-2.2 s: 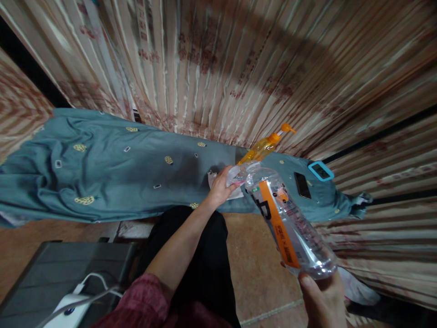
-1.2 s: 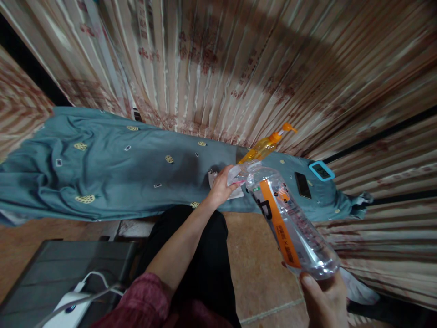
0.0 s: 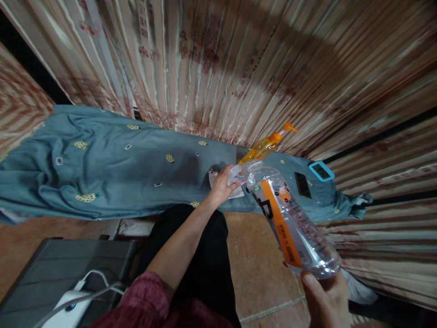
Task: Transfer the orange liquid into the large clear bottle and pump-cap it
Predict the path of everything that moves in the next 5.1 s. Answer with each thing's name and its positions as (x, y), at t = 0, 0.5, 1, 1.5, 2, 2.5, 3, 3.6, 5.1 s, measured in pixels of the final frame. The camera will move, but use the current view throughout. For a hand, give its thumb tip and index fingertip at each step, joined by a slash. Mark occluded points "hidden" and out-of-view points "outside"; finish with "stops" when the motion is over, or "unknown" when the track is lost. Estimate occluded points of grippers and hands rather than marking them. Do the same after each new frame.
right hand: (301, 268)/(312, 243) (302, 268)/(311, 244) (301, 267)/(311, 244) (298, 261)/(308, 240) (295, 264)/(303, 242) (296, 263)/(305, 239) (293, 263)/(299, 239) (291, 263)/(296, 240) (294, 264)/(301, 240)

